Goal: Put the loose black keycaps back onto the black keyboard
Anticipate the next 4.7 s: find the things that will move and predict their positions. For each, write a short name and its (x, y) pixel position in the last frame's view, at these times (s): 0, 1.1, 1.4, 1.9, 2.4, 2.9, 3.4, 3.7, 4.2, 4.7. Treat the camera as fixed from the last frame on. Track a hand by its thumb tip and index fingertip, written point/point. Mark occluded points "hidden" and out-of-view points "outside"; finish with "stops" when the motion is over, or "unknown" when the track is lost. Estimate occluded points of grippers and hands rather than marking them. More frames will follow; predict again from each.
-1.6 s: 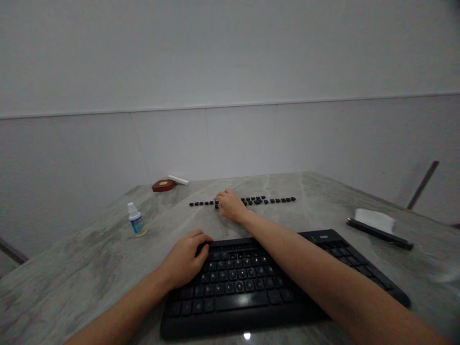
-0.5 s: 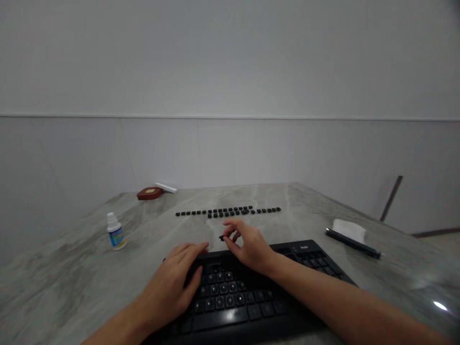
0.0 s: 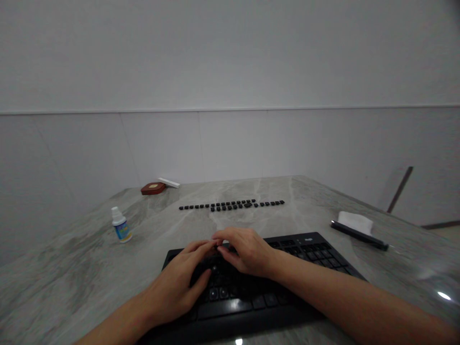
black keycap: (219, 243) (222, 239) (220, 242) (215, 259) (214, 260) (216, 263) hidden hidden hidden hidden
left hand: (206, 270)/(221, 244) (205, 272)/(221, 245) (204, 270)/(220, 246) (204, 266)/(217, 261) (205, 266)/(217, 261) (207, 268)/(223, 262) (207, 268)/(223, 261) (206, 268)/(222, 261) (213, 270)/(224, 272) (212, 274)/(225, 273)
right hand: (222, 249)/(213, 241) (225, 245)/(217, 229) (219, 250)/(217, 241) (219, 262)/(219, 262) (220, 265)/(219, 267) (222, 265)/(222, 268) (222, 261)/(221, 263) (222, 263)/(222, 266) (221, 264)/(227, 270) (223, 269)/(227, 273)

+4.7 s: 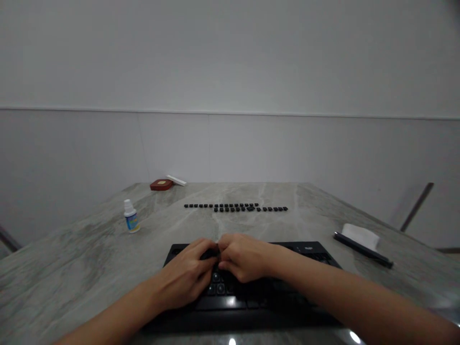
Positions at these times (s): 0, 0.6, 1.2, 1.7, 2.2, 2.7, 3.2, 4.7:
black keycap: (216, 210) (216, 210) (219, 211) (216, 212) (217, 217) (228, 223) (231, 223) (229, 253)
left hand: (211, 271)/(223, 272) (203, 203)/(200, 203) (214, 214)/(219, 211) (214, 215)/(216, 215) (217, 220)/(218, 221) (230, 230)/(231, 225) (230, 225)/(230, 226) (222, 256)/(232, 249)
right hand: (222, 268)/(225, 272) (246, 250)/(247, 258) (246, 251)/(248, 259) (246, 251)/(249, 260) (233, 227)/(228, 219) (230, 230)/(226, 228) (232, 227)/(231, 225) (225, 264)/(231, 259)

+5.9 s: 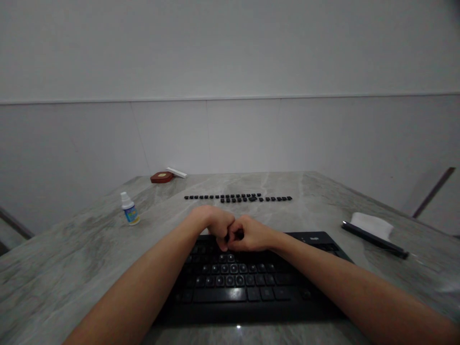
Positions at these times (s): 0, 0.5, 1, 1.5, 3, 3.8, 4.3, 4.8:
black keycap: (223, 201) (223, 201) (224, 201) (220, 206) (235, 214) stops
left hand: (221, 250)/(229, 247) (220, 205)/(223, 204) (221, 210)/(228, 207) (218, 210)/(225, 207) (237, 214)/(233, 216) (235, 215)/(235, 214) (235, 212)/(234, 214) (235, 213)/(232, 217)
right hand: (231, 248)/(234, 250) (247, 213)/(245, 216) (244, 216)/(242, 218) (244, 216)/(241, 218) (236, 217)/(236, 219) (237, 213)/(237, 216) (237, 217)/(236, 216) (235, 219)/(233, 215)

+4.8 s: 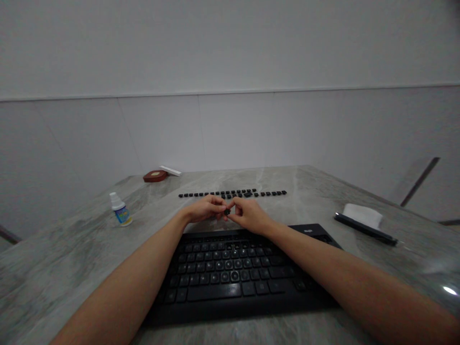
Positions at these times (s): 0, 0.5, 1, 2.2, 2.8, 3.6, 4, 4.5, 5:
black keycap: (227, 212) (228, 211) (227, 239) (228, 245) hidden hidden hidden hidden hidden
left hand: (229, 210)/(227, 214) (229, 208)/(227, 213) (226, 227)/(228, 227) (227, 245)/(232, 240) stops
right hand: (230, 216)/(228, 211) (229, 215)/(228, 211) (231, 247)/(231, 239) (232, 249)/(234, 245) stops

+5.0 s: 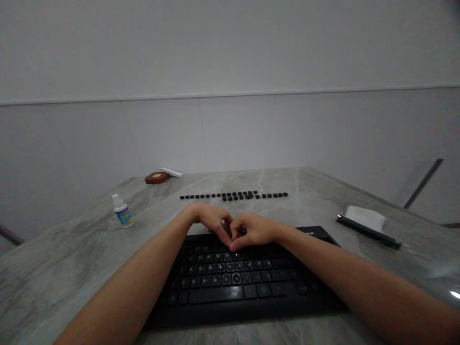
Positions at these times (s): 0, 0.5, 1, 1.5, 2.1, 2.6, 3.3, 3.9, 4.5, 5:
black keycap: (224, 199) (224, 199) (224, 199) (224, 199) (225, 200) (228, 204) (237, 198) (235, 195) (241, 200) (238, 241)
left hand: (229, 248)/(233, 239) (230, 250)/(233, 243) (229, 251)/(234, 243) (223, 206)/(222, 207) (221, 209)/(229, 204) (227, 208)/(235, 197) (239, 203)/(243, 194) (234, 200)/(237, 195) (232, 207)/(241, 200) (237, 237)/(247, 234)
right hand: (231, 251)/(237, 246) (232, 252)/(239, 246) (232, 251)/(240, 246) (238, 214)/(240, 220) (238, 212)/(238, 218) (241, 211)/(238, 209) (241, 201)/(238, 209) (239, 201)/(233, 192) (242, 207)/(239, 203) (240, 247)/(236, 242)

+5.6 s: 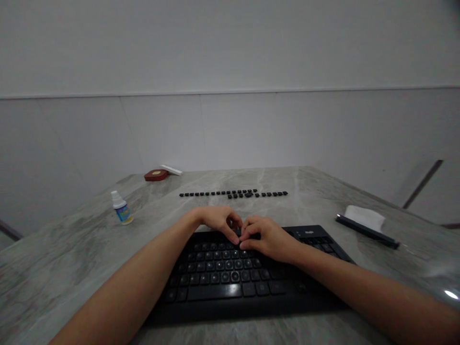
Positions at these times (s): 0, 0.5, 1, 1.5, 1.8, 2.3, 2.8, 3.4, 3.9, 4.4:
black keycap: (230, 196) (230, 196) (230, 196) (230, 196) (230, 196) (230, 196) (230, 196) (231, 198) (242, 202) (247, 204)
left hand: (238, 244)/(242, 239) (240, 247)/(242, 240) (240, 246)/(243, 239) (239, 249)/(243, 240) (239, 250)/(242, 238) (239, 251)/(246, 238) (229, 206)/(232, 202) (234, 208)/(233, 198) (229, 205)/(231, 205) (235, 211)/(245, 198)
right hand: (241, 247)/(240, 247) (240, 248)/(238, 245) (240, 247)/(239, 244) (240, 247)/(239, 245) (238, 245)/(244, 247) (236, 260)/(236, 253) (247, 220)/(247, 235) (248, 220)/(247, 235) (252, 216)/(251, 230) (259, 206)/(251, 196)

